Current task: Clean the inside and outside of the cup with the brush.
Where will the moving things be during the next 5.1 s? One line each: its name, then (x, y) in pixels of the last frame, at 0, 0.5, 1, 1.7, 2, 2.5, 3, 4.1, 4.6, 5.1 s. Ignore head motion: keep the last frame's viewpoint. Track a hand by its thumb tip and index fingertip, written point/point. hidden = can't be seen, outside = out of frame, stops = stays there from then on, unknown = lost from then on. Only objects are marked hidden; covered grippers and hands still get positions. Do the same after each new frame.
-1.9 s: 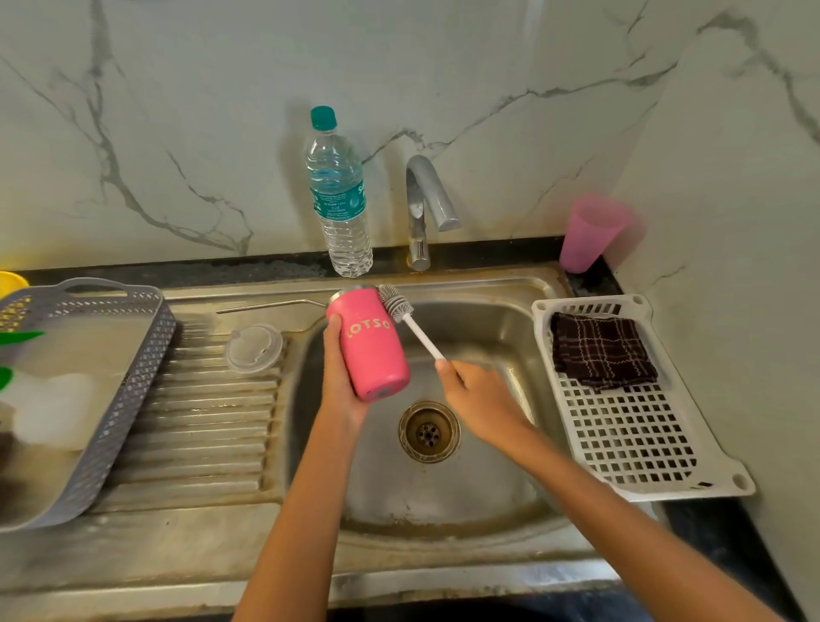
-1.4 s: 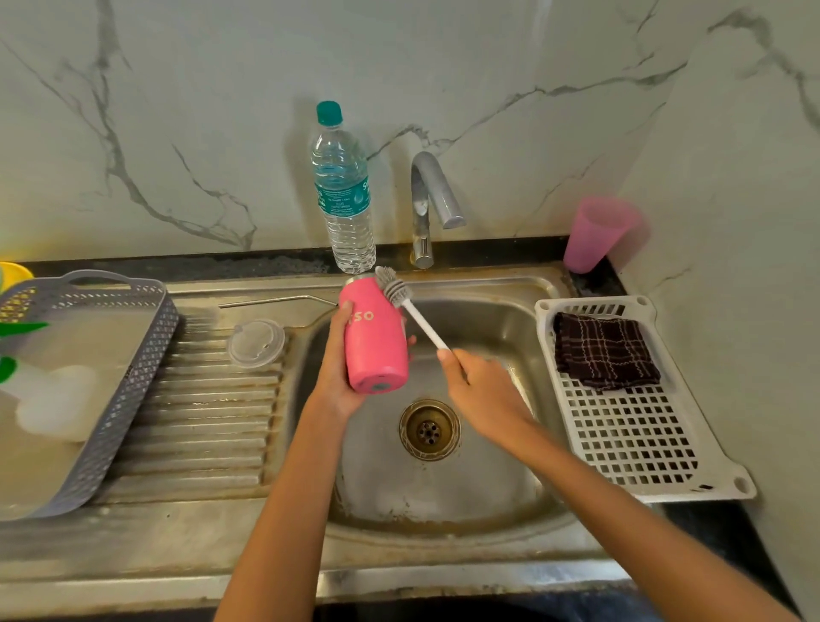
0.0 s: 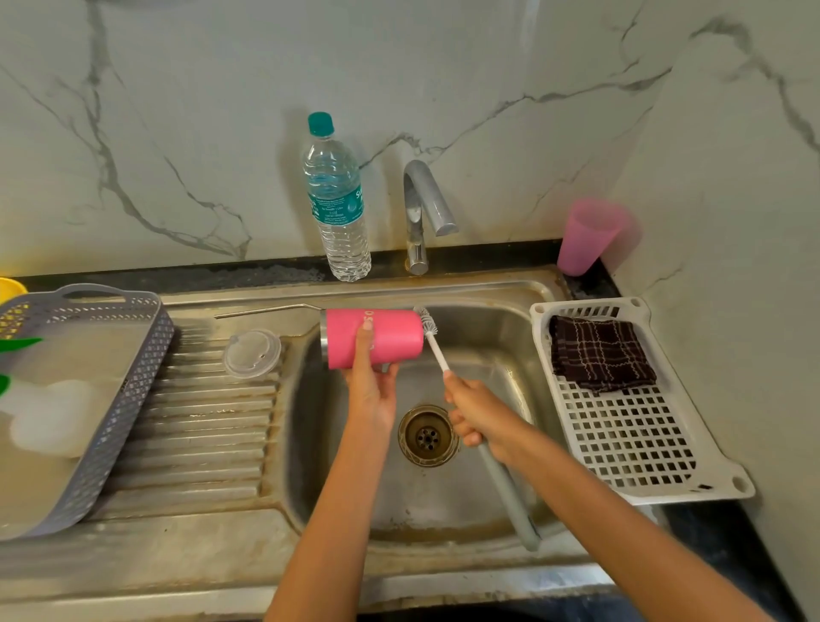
pink steel tumbler: (375, 337) (359, 338) (352, 340) (350, 336) (350, 337) (353, 332) (367, 334) (368, 323) (212, 393) (194, 401)
white and grey bottle brush: (447, 372) (440, 372) (438, 390) (432, 388) (432, 384) (437, 383) (436, 366) (433, 362) (431, 388) (421, 394)
left hand: (376, 329)/(355, 331) (355, 328)/(348, 329) (351, 325)/(337, 332) (349, 318)/(338, 324) (346, 324)/(343, 326) (351, 316)/(338, 324) (368, 325)/(336, 329) (377, 314)/(338, 310) (260, 403)/(187, 367) (243, 409)/(150, 384)
right hand: (445, 370)/(447, 398) (441, 373)/(444, 403) (437, 389)/(438, 422) (432, 387)/(433, 418) (433, 383)/(432, 415) (436, 381)/(437, 412) (436, 364)/(437, 391) (433, 358)/(437, 385) (430, 388)/(432, 414) (420, 400)/(419, 414)

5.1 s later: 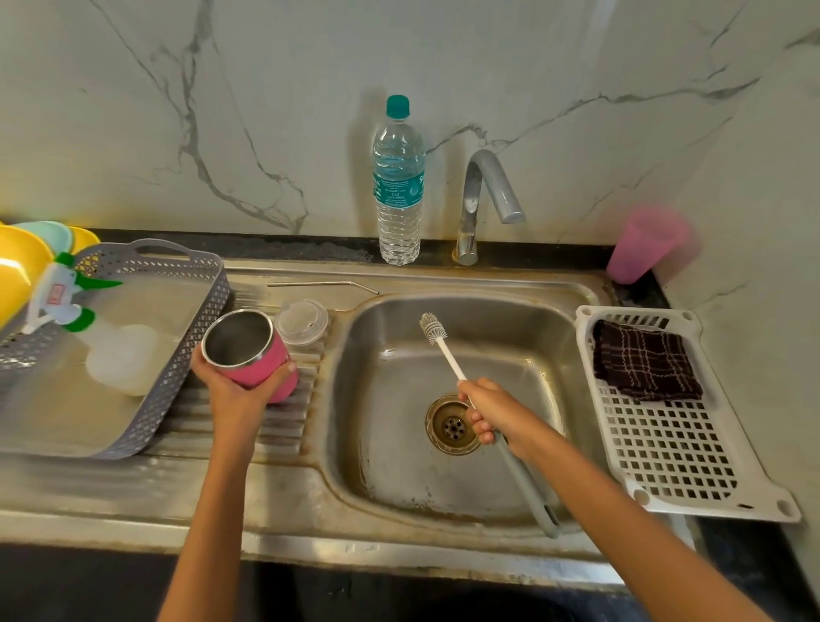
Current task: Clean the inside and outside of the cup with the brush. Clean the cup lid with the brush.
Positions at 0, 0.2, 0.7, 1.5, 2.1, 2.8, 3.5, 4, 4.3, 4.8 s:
white and grey bottle brush: (463, 378) (459, 378) (464, 379) (473, 383) (529, 426) (522, 385) (527, 380) (513, 393) (511, 394) (523, 380)
clear round plastic cup lid: (302, 322) (302, 322) (302, 322) (328, 299) (447, 361) (425, 338) (432, 338) (433, 325) (430, 325) (442, 334)
left hand: (293, 370)/(213, 336) (296, 379)/(209, 340) (377, 389)/(334, 354) (349, 300)/(314, 291) (442, 332)/(468, 344) (423, 309)/(445, 321) (433, 308)/(454, 320) (434, 295)/(454, 309) (429, 296)/(451, 308) (439, 303)/(462, 316)
right hand: (461, 384)/(459, 397) (457, 382)/(456, 395) (462, 386)/(459, 394) (465, 384)/(461, 392) (530, 424)/(532, 431) (524, 382)/(527, 390) (532, 377)/(533, 392) (517, 389)/(520, 405) (516, 389)/(523, 412) (530, 376)/(534, 395)

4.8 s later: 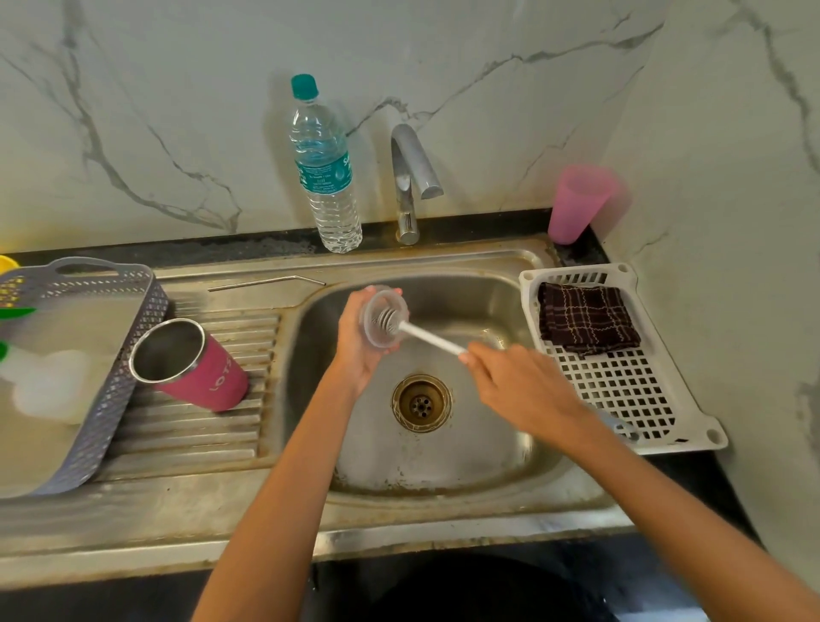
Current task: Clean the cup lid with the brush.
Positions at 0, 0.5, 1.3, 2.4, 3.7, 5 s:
white and grey bottle brush: (463, 353) (469, 353) (454, 377) (452, 365) (449, 361) (460, 343)
clear round plastic cup lid: (383, 318) (376, 321) (366, 321) (376, 317) (366, 321) (366, 327)
left hand: (375, 288)/(403, 297) (368, 290)/(395, 295) (360, 292)/(384, 296) (378, 290)/(389, 288) (363, 292)/(386, 297) (364, 300)/(384, 303)
right hand: (468, 349)/(475, 366) (473, 350)/(483, 372) (454, 376)/(461, 402) (450, 364)/(457, 395) (449, 356)/(457, 365) (459, 339)/(466, 349)

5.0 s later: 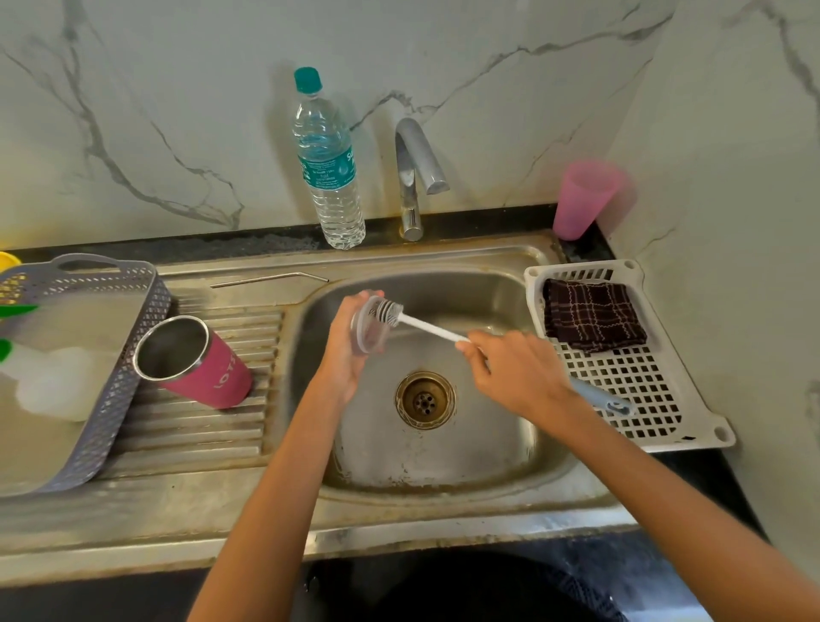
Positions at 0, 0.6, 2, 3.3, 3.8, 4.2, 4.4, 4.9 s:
white and grey bottle brush: (465, 340) (441, 365) (467, 352) (456, 359) (447, 357) (451, 361) (449, 334) (441, 354)
clear round plastic cup lid: (370, 324) (353, 300) (368, 330) (389, 320) (360, 296) (376, 292) (387, 296) (367, 290)
left hand: (369, 296)/(388, 300) (349, 271)/(367, 273) (370, 301)/(390, 304) (357, 306)/(384, 305) (333, 281)/(356, 278) (346, 275)/(368, 273) (355, 276)/(383, 276) (336, 277)/(364, 274)
right hand: (465, 336)/(471, 346) (439, 361)/(446, 380) (463, 345)/(467, 356) (453, 356)/(467, 381) (443, 355)/(454, 383) (445, 359)/(457, 388) (447, 333)/(456, 362) (436, 354)/(449, 384)

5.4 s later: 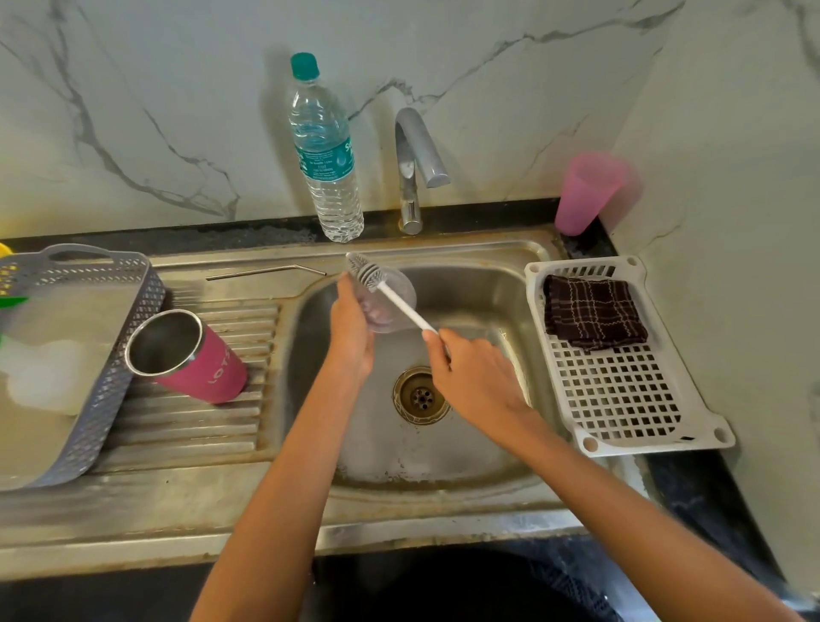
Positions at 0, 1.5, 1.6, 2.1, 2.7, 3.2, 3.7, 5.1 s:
white and grey bottle brush: (430, 331) (426, 336) (417, 359) (431, 354) (420, 362) (428, 344) (422, 335) (434, 331)
clear round plastic cup lid: (384, 299) (373, 303) (353, 297) (383, 299) (348, 292) (379, 299) (369, 300) (360, 290)
left hand: (349, 275)/(374, 292) (340, 287)/(369, 287) (322, 279)/(348, 280) (352, 279)/(377, 282) (320, 271)/(343, 276) (349, 277)/(374, 285) (340, 275)/(364, 281) (329, 284)/(352, 274)
right hand: (428, 329)/(441, 360) (423, 333)/(429, 371) (414, 357)/(424, 393) (427, 354)/(439, 391) (416, 360)/(429, 397) (424, 340)/(436, 377) (417, 334)/(429, 371) (431, 330)/(438, 370)

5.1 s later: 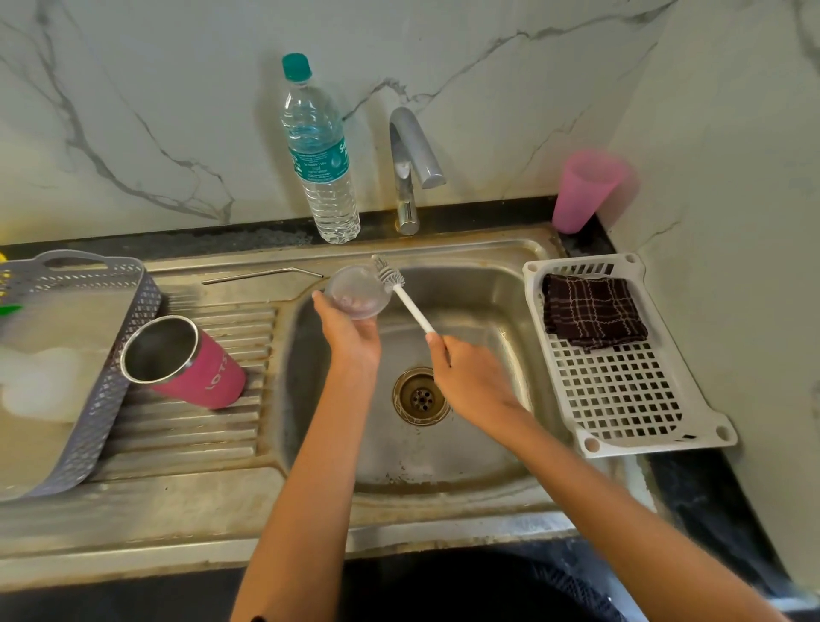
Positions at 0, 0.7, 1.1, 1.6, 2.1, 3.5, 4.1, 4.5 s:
white and grey bottle brush: (432, 332) (435, 322) (450, 340) (430, 337) (418, 331) (412, 319) (408, 328) (406, 334)
clear round plastic cup lid: (357, 292) (369, 284) (368, 281) (385, 294) (366, 282) (309, 302) (232, 293) (225, 305)
left hand: (326, 287)/(349, 276) (340, 283)/(363, 268) (356, 275)/(364, 263) (360, 281)/(388, 273) (344, 267)/(373, 267) (294, 283)/(296, 288) (269, 296)/(249, 292) (283, 281)/(263, 263)
right hand: (429, 332)/(437, 371) (433, 322)/(439, 359) (448, 340)/(460, 361) (425, 336)/(438, 355) (414, 327)/(425, 357) (413, 317)/(425, 354) (406, 326)/(422, 361) (404, 334)/(421, 368)

